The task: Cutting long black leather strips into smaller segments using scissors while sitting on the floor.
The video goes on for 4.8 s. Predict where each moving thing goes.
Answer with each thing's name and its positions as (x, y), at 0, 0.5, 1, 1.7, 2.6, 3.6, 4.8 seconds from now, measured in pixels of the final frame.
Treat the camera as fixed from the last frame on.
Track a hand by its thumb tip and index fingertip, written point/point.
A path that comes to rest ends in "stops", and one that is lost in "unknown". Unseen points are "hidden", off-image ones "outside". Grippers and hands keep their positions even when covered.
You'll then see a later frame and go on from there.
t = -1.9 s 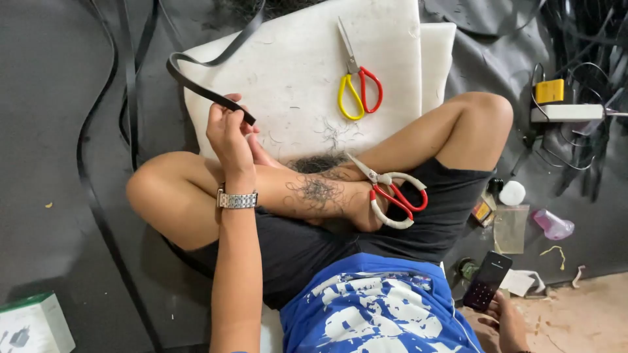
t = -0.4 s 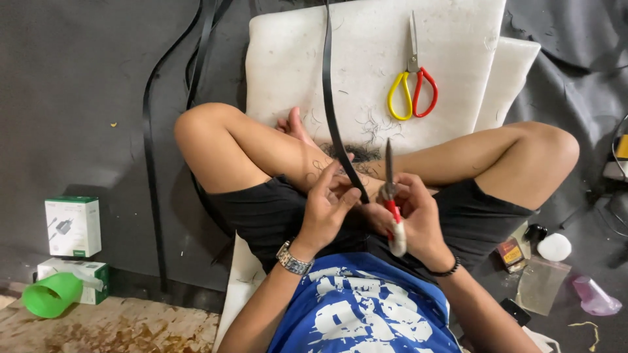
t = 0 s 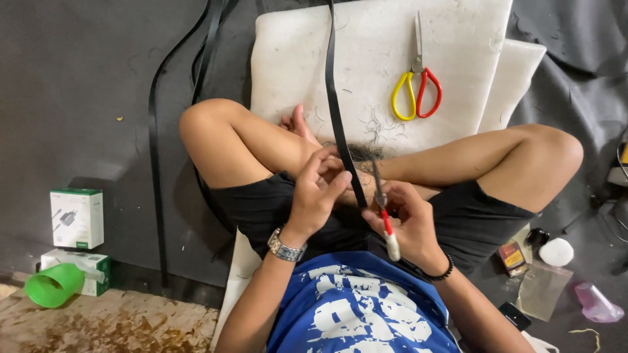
long black leather strip: (336, 118) (327, 125) (326, 132) (330, 138) (332, 140) (309, 137) (331, 149)
red and white handled scissors: (385, 216) (383, 230) (380, 231) (384, 233) (391, 227) (385, 236) (386, 229)
left hand: (347, 176)/(338, 146) (354, 188)/(340, 165) (351, 192)/(337, 168) (356, 201)/(343, 176) (360, 211)/(348, 187) (333, 171)/(321, 158) (353, 194)/(343, 178)
right hand: (361, 214)/(378, 192) (367, 230)/(372, 211) (373, 226)/(381, 220) (371, 230)/(384, 228) (376, 225)/(386, 225) (368, 234)/(382, 225) (370, 223)/(387, 225)

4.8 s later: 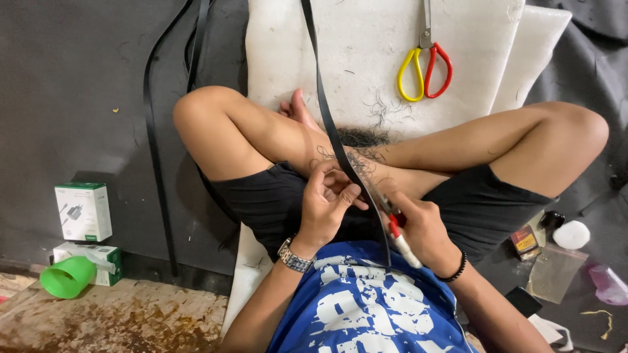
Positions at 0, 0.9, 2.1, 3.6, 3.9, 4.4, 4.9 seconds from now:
long black leather strip: (334, 137) (330, 141) (345, 150) (340, 145) (336, 143) stops
red and white handled scissors: (391, 222) (393, 227) (395, 222) (392, 212) (389, 211) (388, 208) (411, 188)
left hand: (357, 185)/(347, 168) (351, 174)/(344, 161) (368, 188)/(349, 154) (353, 159)/(340, 143) (352, 162)/(339, 143) (355, 169)/(344, 150) (349, 159)/(339, 139)
right hand: (375, 214)/(393, 217) (381, 226)/(391, 219) (381, 215)/(397, 216) (379, 204)/(388, 198) (377, 203)/(391, 201) (378, 205)/(392, 201) (411, 199)/(418, 173)

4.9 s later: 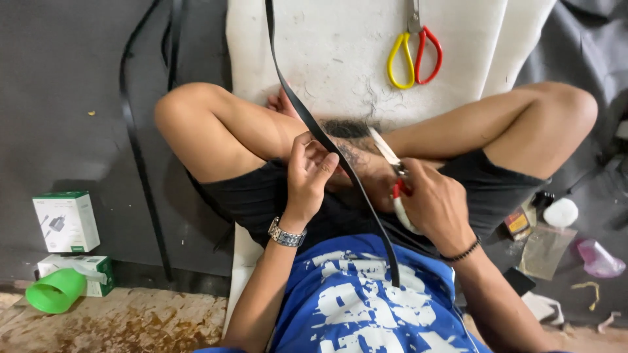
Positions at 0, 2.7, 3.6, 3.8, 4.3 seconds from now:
long black leather strip: (321, 137) (250, 47) (350, 121) (345, 107) (329, 125)
red and white handled scissors: (399, 180) (428, 206) (415, 131) (388, 153) (425, 180)
left hand: (336, 154)/(325, 135) (225, 16)/(209, 1) (348, 119)/(338, 93) (357, 130)/(338, 97) (346, 149)/(334, 128)

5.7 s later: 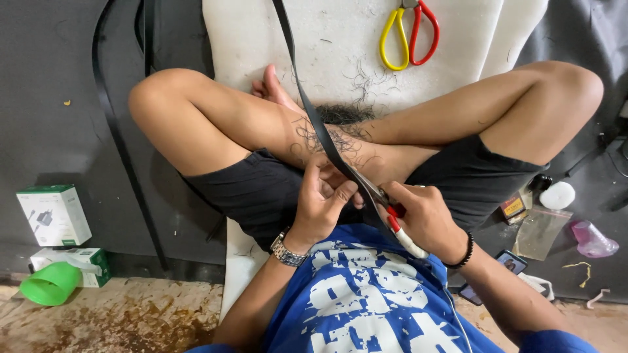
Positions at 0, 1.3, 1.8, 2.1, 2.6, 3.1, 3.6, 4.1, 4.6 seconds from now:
long black leather strip: (329, 147) (309, 143) (309, 143) (313, 141) (312, 142) (317, 144) stops
left hand: (355, 182)/(343, 166) (335, 172)/(332, 163) (336, 172)/(334, 166) (330, 169)/(332, 159) (335, 169)/(333, 164) (342, 176)/(342, 172) (332, 173)/(337, 166) (341, 174)/(336, 174) (339, 178)/(338, 174)
right hand: (376, 206)/(388, 207) (366, 217)/(382, 208) (371, 216)/(379, 208) (373, 215)/(380, 207) (371, 214)/(381, 208) (370, 212)/(377, 204) (375, 216)/(380, 208) stops

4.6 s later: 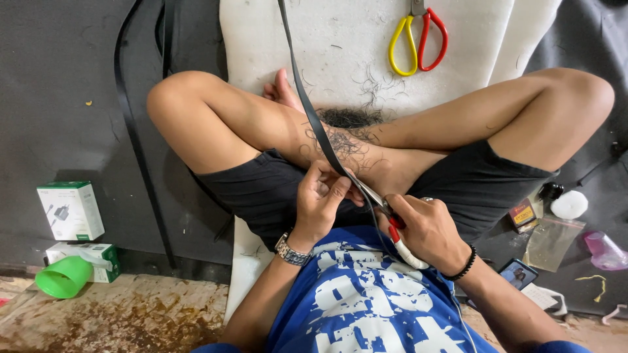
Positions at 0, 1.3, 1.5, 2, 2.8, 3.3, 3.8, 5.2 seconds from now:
long black leather strip: (325, 145) (316, 137) (321, 133) (325, 134) (335, 132) (306, 130) stops
red and white handled scissors: (391, 221) (407, 213) (399, 216) (390, 211) (399, 209) (393, 205) (385, 206) (395, 210)
left hand: (346, 178)/(345, 174) (337, 165)/(336, 161) (341, 165)/(338, 160) (348, 170)/(347, 167) (360, 178)/(359, 174) (330, 155)/(327, 155) (334, 163)/(332, 165) (335, 162)/(329, 154)
right hand: (383, 215)/(385, 205) (385, 207)/(396, 207) (384, 212)/(404, 211) (378, 203)/(391, 201) (373, 200)/(387, 208) (377, 200)/(386, 188) (374, 199)/(386, 197) (381, 206)/(386, 188)

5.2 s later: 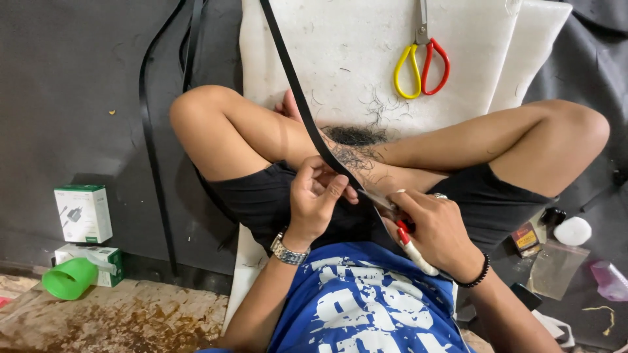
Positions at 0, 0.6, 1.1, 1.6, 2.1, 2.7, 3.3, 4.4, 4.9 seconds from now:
red and white handled scissors: (399, 225) (393, 225) (392, 224) (393, 224) (391, 224) stops
left hand: (343, 176)/(338, 168) (352, 183)/(347, 176) (358, 189)/(353, 182) (359, 190)/(354, 183) (346, 179)/(343, 173) (354, 187)/(351, 181) (358, 192)/(355, 185) (344, 175)/(340, 175) (353, 182)/(350, 180)
right hand: (386, 220)/(391, 203) (381, 221)/(396, 217) (378, 222)/(396, 216) (379, 221)/(398, 219) (376, 222)/(397, 221) (377, 221)/(396, 220) (379, 220)/(399, 220) (373, 224)/(394, 219) (382, 218)/(396, 216)

